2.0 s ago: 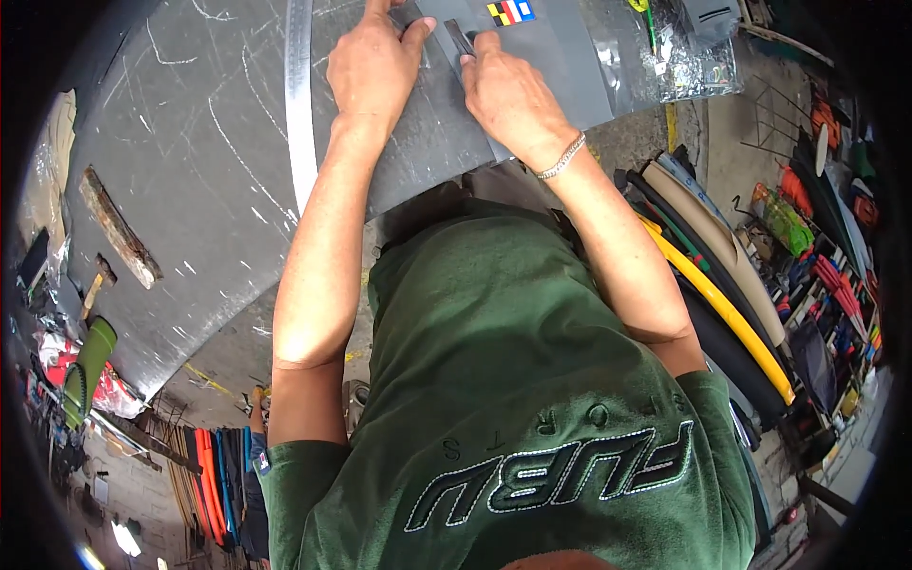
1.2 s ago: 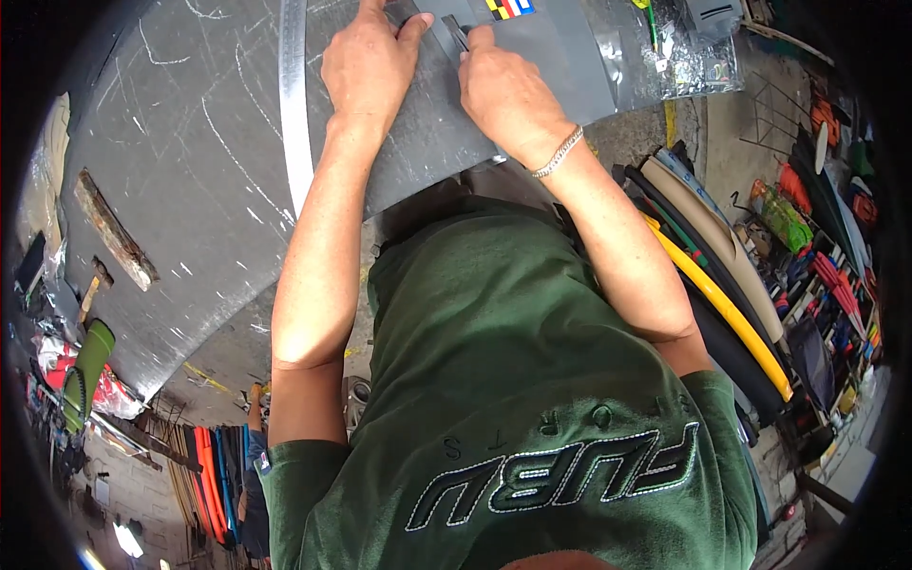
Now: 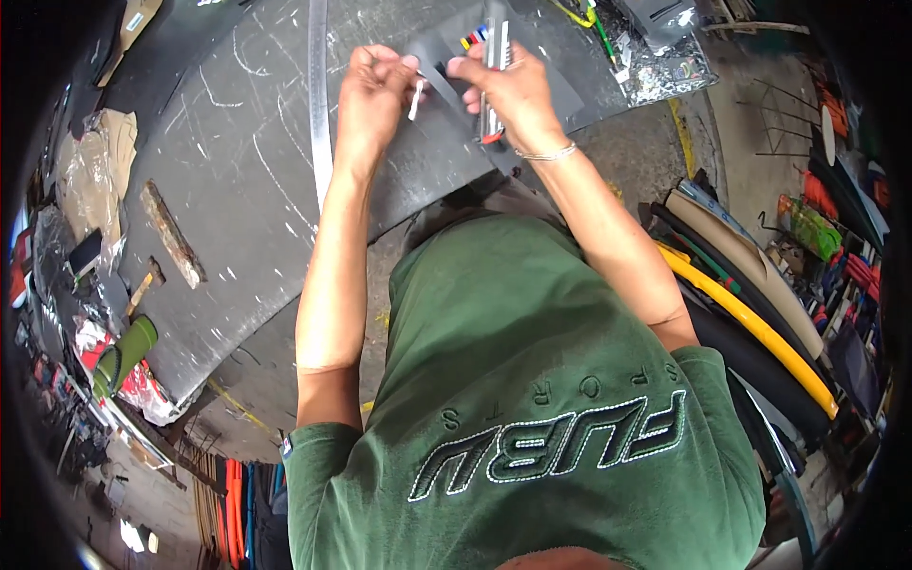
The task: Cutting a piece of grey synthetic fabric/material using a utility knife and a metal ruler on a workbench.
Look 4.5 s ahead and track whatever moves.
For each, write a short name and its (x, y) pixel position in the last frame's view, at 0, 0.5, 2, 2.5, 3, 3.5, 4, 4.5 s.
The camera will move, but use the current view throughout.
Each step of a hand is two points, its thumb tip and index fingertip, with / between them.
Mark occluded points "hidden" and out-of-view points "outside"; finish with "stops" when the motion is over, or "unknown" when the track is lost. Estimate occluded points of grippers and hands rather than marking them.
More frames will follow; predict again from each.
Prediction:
utility knife: (494, 78) (558, 169) (524, 121) (541, 121) (629, 163) (561, 205) (555, 185) (541, 160)
long metal ruler: (318, 78) (315, 63) (327, 149) (473, 93) (550, 85) (469, 108) (483, 117) (487, 121)
grey fabric panel with flag logo: (492, 74) (492, 74) (492, 74) (492, 74) (448, 87) (438, 107) stops
left hand: (416, 60)/(400, 62) (354, 91)/(345, 80) (355, 254)/(363, 256) (502, 170)/(494, 167) (483, 84)/(446, 48) (459, 113)/(421, 74) (470, 89)/(430, 39) (469, 96)/(421, 37)
right hand: (456, 60)/(476, 56) (545, 155)/(540, 156) (522, 133)/(507, 102) (529, 133)/(530, 129) (603, 160)/(605, 178) (541, 205)/(552, 216) (542, 188)/(547, 190) (524, 163)/(526, 168)

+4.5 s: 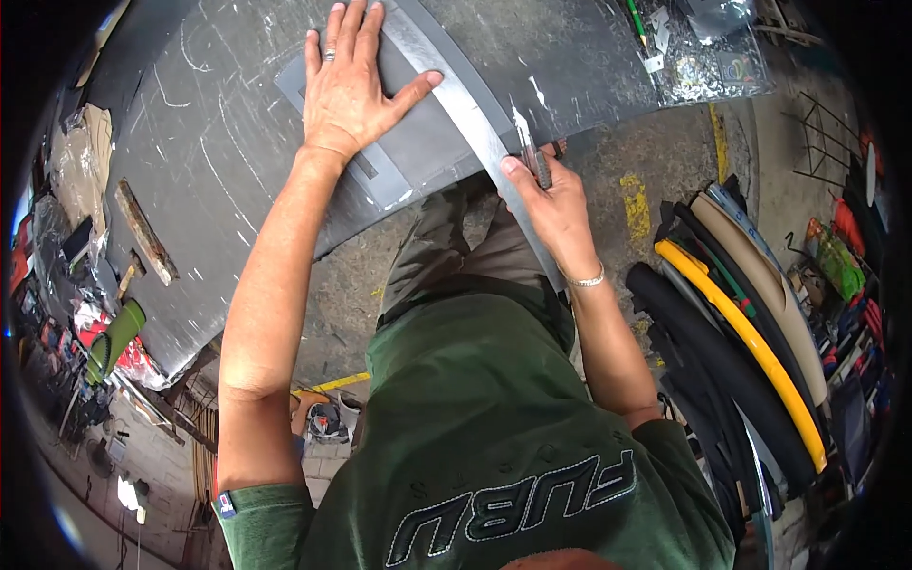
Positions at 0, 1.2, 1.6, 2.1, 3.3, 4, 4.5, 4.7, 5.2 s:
utility knife: (536, 161) (567, 117) (601, 57) stops
long metal ruler: (463, 111) (453, 109) (459, 105) (470, 108) (456, 132) (436, 122) (439, 122) (440, 122) (437, 102)
green pencil: (636, 17) (636, 17) outside (671, 22) (562, 148) (553, 162) (550, 162) (552, 157) (523, 12)
left hand: (441, 79)/(378, 8) (447, 91)/(400, 12) (446, 87)/(427, 24) (454, 92)/(424, 32) (428, 82)/(388, 11) (417, 87)/(378, 15) unknown
right hand: (513, 163)/(519, 167) (556, 132)/(585, 117) (619, 13)/(636, 9) (677, 64)/(685, 64) (513, 123)/(528, 114) (502, 134)/(516, 125) (499, 134)/(513, 125) (501, 127)/(516, 124) (452, 14)/(465, 7)

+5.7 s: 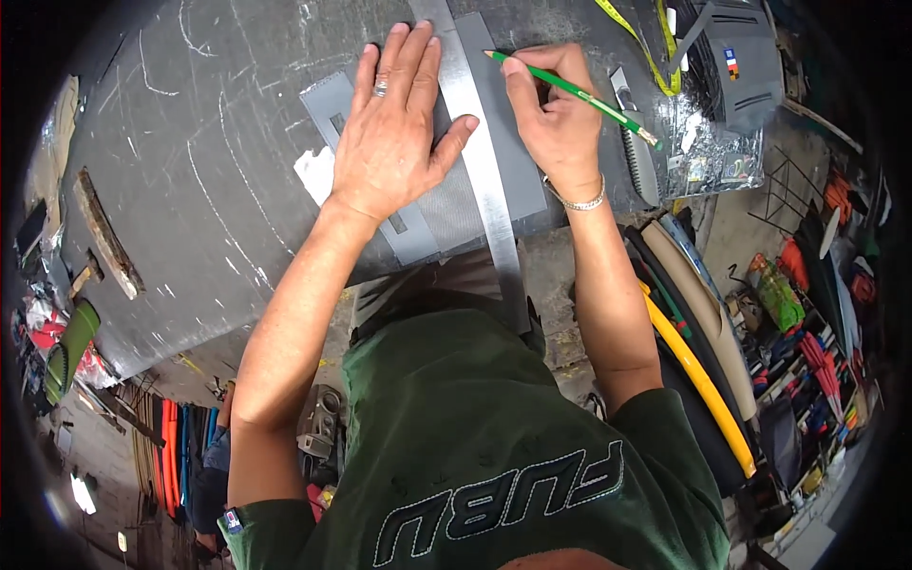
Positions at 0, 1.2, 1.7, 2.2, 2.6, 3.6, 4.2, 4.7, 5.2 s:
utility knife: (637, 148) (633, 134) (572, 240) (546, 233) (556, 208) stops
long metal ruler: (473, 135) (493, 165) (508, 182) (494, 162) (502, 176) (498, 171) (498, 172) (495, 160) (489, 148)
green pencil: (576, 91) (594, 104) stops
left hand: (477, 120)/(441, 39) (477, 141)/(436, 31) (481, 158)/(456, 44) (484, 133)/(449, 42) (493, 153)/(461, 36) unknown
right hand: (507, 65)/(523, 63) (608, 143)/(645, 114) (552, 228)/(568, 211) (527, 238)/(523, 232) (525, 214)/(521, 218) stops

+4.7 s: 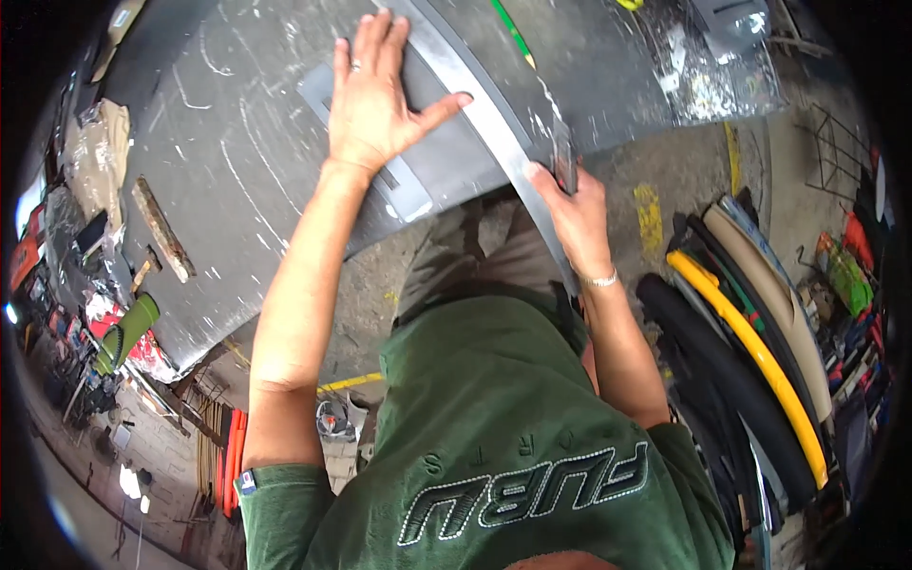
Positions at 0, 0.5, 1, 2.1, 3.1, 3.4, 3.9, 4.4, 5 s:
utility knife: (564, 160) (567, 161) (568, 163) (568, 160) (567, 153) (566, 154) (566, 155) (565, 145) (546, 86)
long metal ruler: (487, 120) (479, 110) (481, 112) (492, 125) (482, 102) (484, 103) (481, 105) (487, 105) (502, 108)
right hand: (537, 171)/(542, 174) (539, 172)/(539, 175) (538, 172)/(539, 178) (533, 169)/(539, 178) (538, 167)/(542, 172) (538, 167)/(547, 181) (538, 165)/(544, 181) (540, 161)/(549, 174) (526, 115)/(563, 117)

